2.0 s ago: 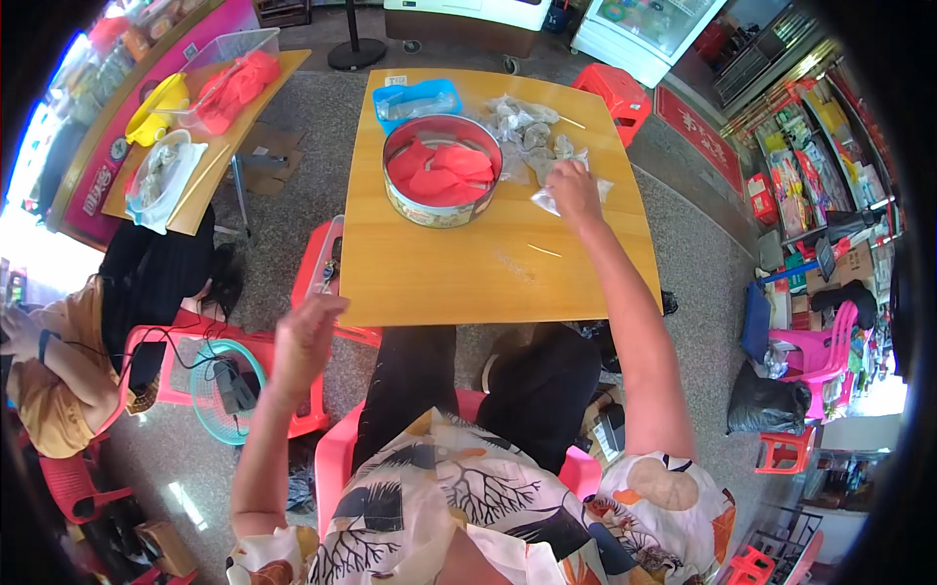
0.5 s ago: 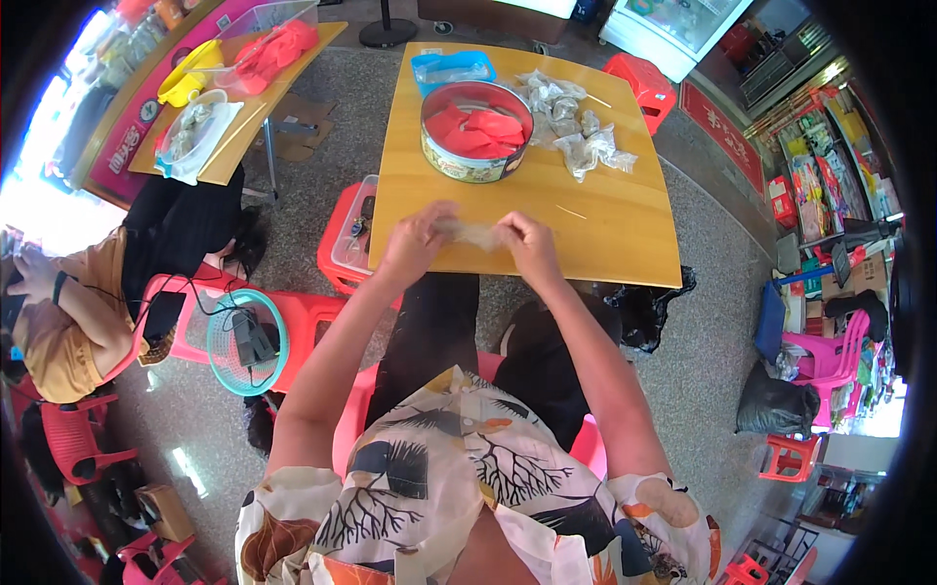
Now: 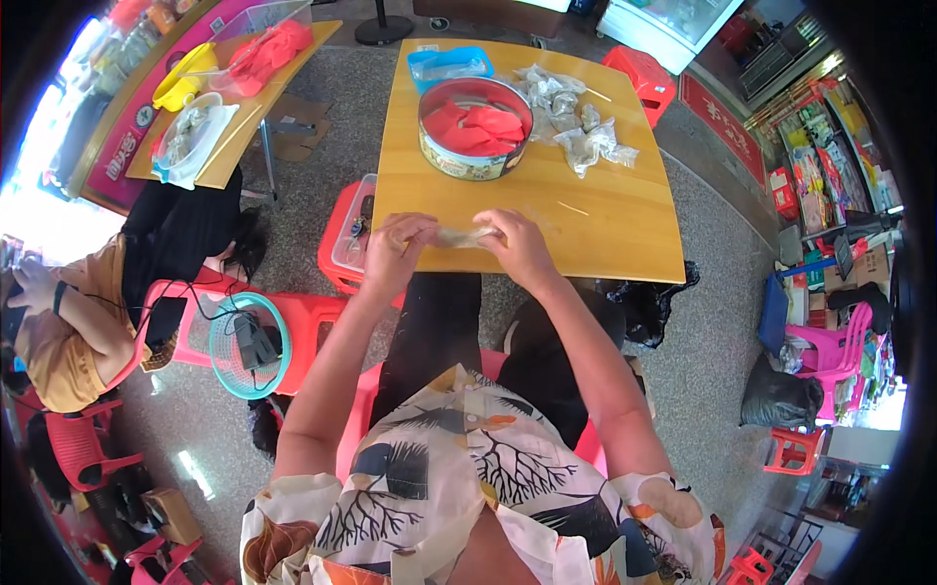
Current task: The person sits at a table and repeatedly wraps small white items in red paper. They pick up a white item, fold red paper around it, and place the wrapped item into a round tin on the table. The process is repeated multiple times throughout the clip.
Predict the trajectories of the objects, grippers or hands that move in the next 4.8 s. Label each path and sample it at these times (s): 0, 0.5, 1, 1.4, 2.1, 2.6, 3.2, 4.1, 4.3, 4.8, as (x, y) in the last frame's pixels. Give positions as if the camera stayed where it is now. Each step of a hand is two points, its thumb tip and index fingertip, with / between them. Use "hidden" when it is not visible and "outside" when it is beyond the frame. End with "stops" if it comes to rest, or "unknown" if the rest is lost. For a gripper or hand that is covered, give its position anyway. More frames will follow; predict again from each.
small whitish translucent packet: (460, 237) (470, 200) (462, 250) (446, 253) (484, 248) (564, 242) (531, 256) (510, 309) (503, 309) (510, 296)
red paper wrapper: hidden hidden hidden hidden (496, 124) (507, 141) (500, 271) (503, 259) stops
left hand: (431, 231)/(434, 228) (432, 190)/(440, 195) (429, 246)/(423, 253) (438, 246)/(428, 250) (486, 115)/(483, 117) (484, 144)/(482, 148) (489, 268)/(487, 272) (494, 278)/(489, 279) (480, 274)/(476, 275) (483, 276)/(487, 279)
right hand: (483, 235)/(485, 227) (504, 193)/(508, 191) (495, 244)/(500, 243) (456, 258)/(451, 238) (485, 261)/(487, 244) (568, 246)/(552, 234) (525, 250)/(514, 246) (508, 271)/(498, 287) (497, 297)/(488, 288) (497, 292)/(498, 277)

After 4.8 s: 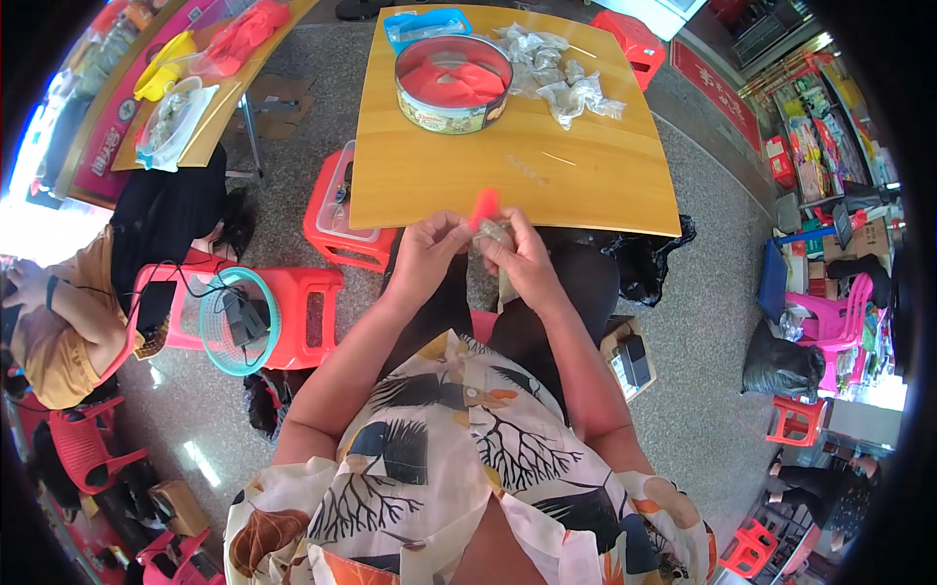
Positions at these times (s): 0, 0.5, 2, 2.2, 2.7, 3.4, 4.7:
small whitish translucent packet: (495, 246) (510, 235) (501, 276) (504, 277) (497, 268) (503, 274) (495, 243)
red paper wrapper: (485, 208) (480, 224) (479, 224) (482, 231) (484, 230) (474, 252) (472, 229)
left hand: (466, 227)/(470, 231) (474, 229)/(478, 233) (478, 251)/(475, 248) (478, 254)/(476, 253) (464, 250)/(456, 242) (487, 278)/(482, 271) (465, 229)/(466, 231)
right hand: (480, 242)/(481, 227) (493, 231)/(493, 222) (492, 247)/(487, 234) (486, 241)/(481, 231) (486, 226)/(478, 218) (491, 254)/(486, 249) (480, 238)/(481, 226)

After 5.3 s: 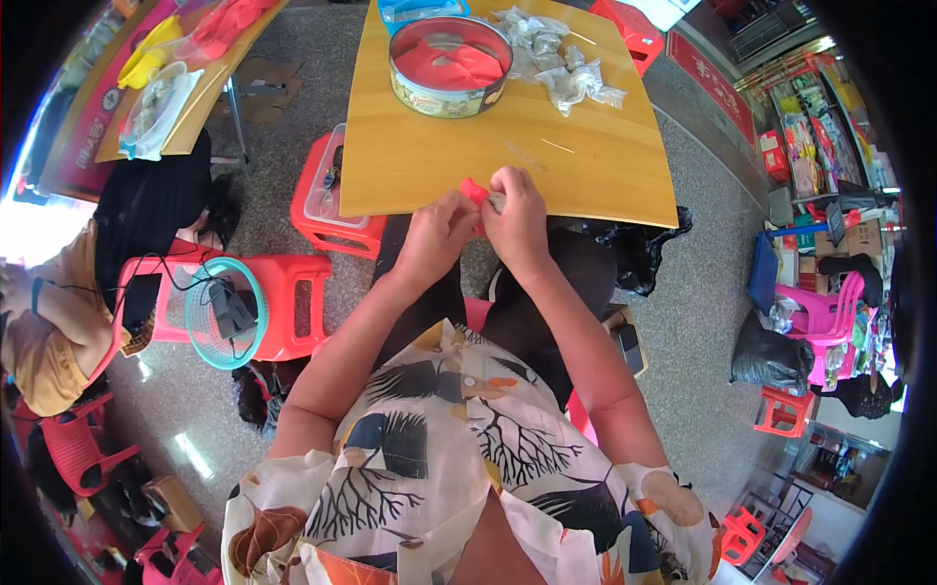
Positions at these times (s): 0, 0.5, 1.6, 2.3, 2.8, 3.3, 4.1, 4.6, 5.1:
small whitish translucent packet: (496, 202) (493, 212) (495, 178) (487, 206) (500, 201) (507, 187) (486, 199) (492, 189) (473, 200)
red paper wrapper: (473, 195) (468, 198) (472, 186) (454, 204) (476, 215) (475, 191) (451, 209) (453, 194) (442, 182)
left hand: (474, 215)/(469, 216) (467, 212)/(466, 214) (465, 179)/(463, 162) (456, 196)/(455, 189) (475, 205)/(476, 203) (475, 194)/(470, 171) (446, 191)/(456, 167) (444, 187)/(440, 178) (448, 198)/(441, 195)
right hand: (486, 200)/(492, 187) (476, 213)/(476, 200) (481, 186)/(482, 163) (479, 211)/(477, 198) (484, 211)/(485, 196) (488, 192)/(490, 182) (478, 208)/(478, 187) (480, 195)/(487, 180) (464, 197)/(468, 189)

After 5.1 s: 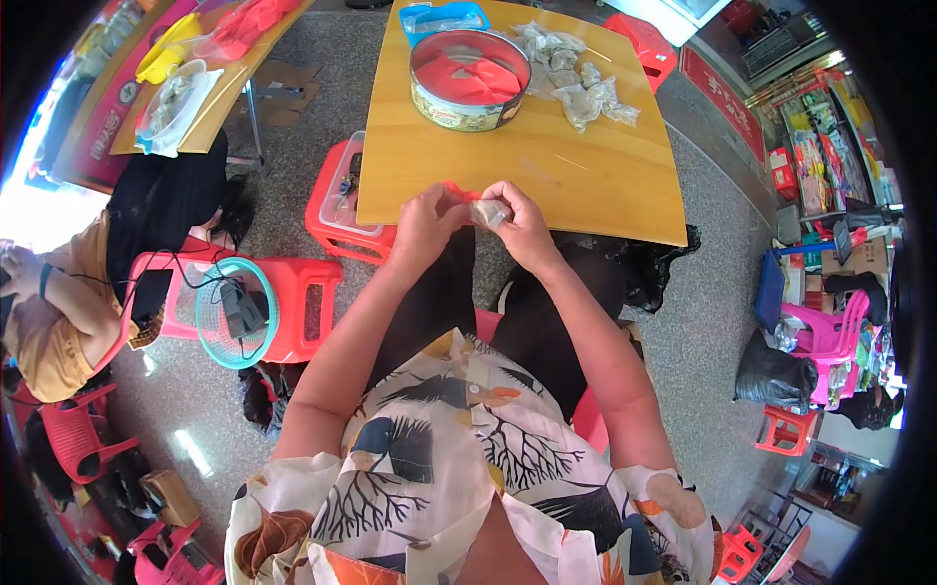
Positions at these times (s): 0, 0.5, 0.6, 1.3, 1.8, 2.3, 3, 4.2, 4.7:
small whitish translucent packet: (489, 214) (477, 215) (481, 214) (488, 212) (486, 222) (496, 223) (471, 206) (498, 186) (510, 183)
red paper wrapper: (460, 195) (458, 193) (464, 195) (462, 190) (476, 203) (484, 199) (464, 174) (467, 183) (496, 206)
left hand: (465, 210)/(458, 207) (462, 207)/(462, 208) (463, 207)/(464, 207) (467, 205)/(468, 207) (467, 222)/(466, 219) (480, 210)/(478, 211) (458, 191)/(453, 189) (482, 190)/(474, 186) (489, 203)/(484, 193)
right hand: (480, 211)/(485, 202) (477, 218)/(478, 201) (477, 220)/(479, 203) (485, 209)/(481, 201) (479, 215)/(482, 204) (484, 200)/(491, 205) (472, 189)/(475, 188) (511, 173)/(501, 166) (511, 192)/(513, 179)

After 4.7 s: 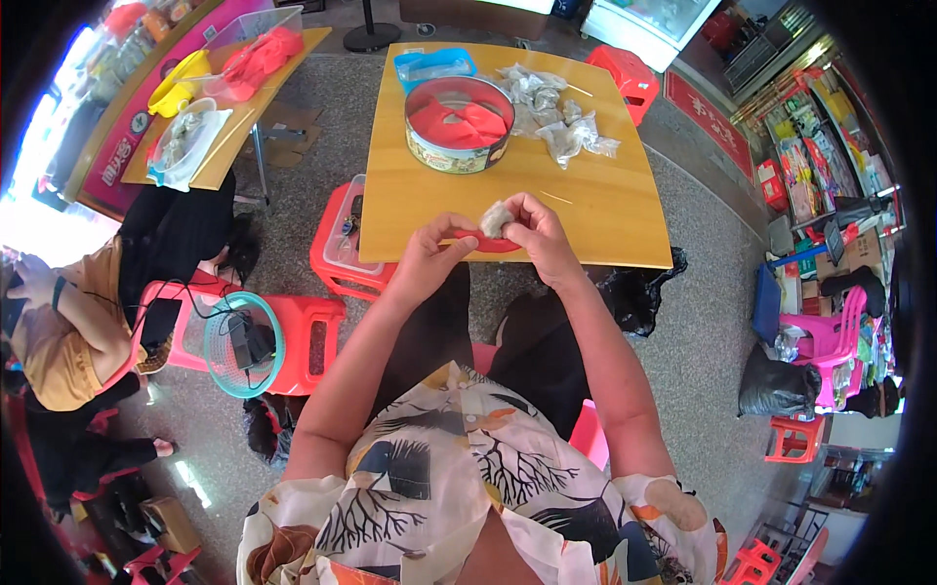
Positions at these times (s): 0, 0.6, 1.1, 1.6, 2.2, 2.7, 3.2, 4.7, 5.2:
small whitish translucent packet: (496, 219) (485, 234) (486, 236) (488, 237) (480, 238) (475, 244) (478, 239) (493, 231) (484, 246)
red paper wrapper: (485, 241) (488, 227) (483, 236) (478, 244) (490, 248) (484, 255) (490, 241) (483, 231) (475, 220)
left hand: (478, 239)/(473, 230) (479, 237)/(479, 226) (489, 234)/(479, 222) (474, 235)/(474, 223) (475, 243)/(479, 234) (474, 246)/(476, 237) (471, 246)/(473, 229) (470, 214)/(467, 213) (473, 241)/(467, 239)
right hand: (498, 228)/(499, 216) (481, 236)/(485, 222) (491, 236)/(492, 231) (482, 237)/(487, 239) (491, 238)/(493, 230) (492, 255)/(495, 247) (486, 243)/(489, 231) (477, 231)/(476, 222) (489, 235)/(470, 214)

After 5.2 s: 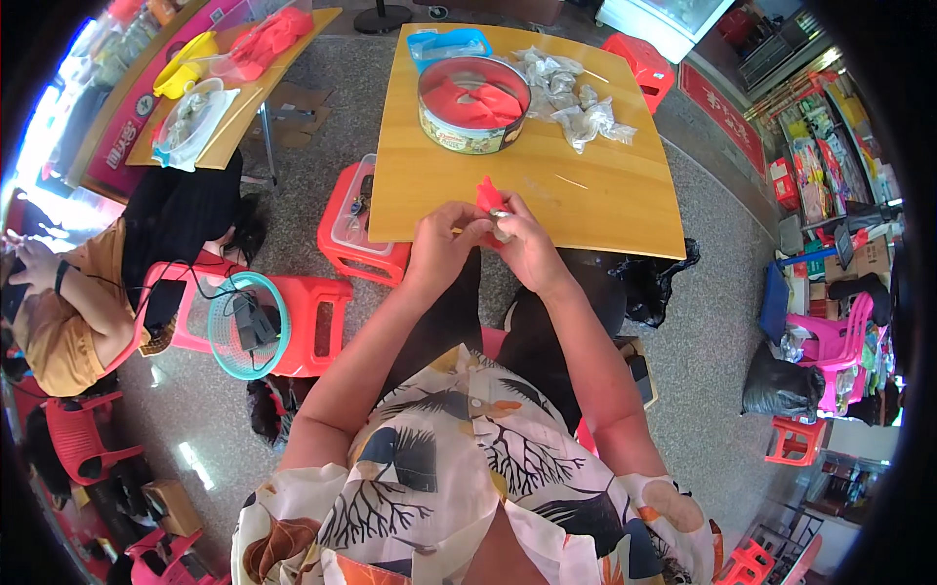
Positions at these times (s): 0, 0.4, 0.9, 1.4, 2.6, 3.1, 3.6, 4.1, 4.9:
small whitish translucent packet: (499, 228) (487, 229) (498, 237) (517, 247) (511, 248) (514, 245) (517, 242) hidden hidden
red paper wrapper: (490, 202) (488, 205) (506, 210) (516, 216) (513, 224) (510, 235) (521, 247) (530, 254) (527, 263)
left hand: (488, 222)/(481, 221) (474, 219)/(472, 217) (484, 226)/(482, 225) (501, 233)/(497, 234) (495, 238)/(490, 229) (496, 245)/(508, 236) (506, 263)/(508, 251) stops
right hand: (505, 217)/(485, 196) (493, 230)/(487, 199) (504, 229)/(500, 203) (521, 233)/(507, 209) (513, 240)/(506, 219) (507, 240)/(498, 218) (517, 255)/(516, 228) (522, 264)/(529, 244) (528, 265)/(531, 258)

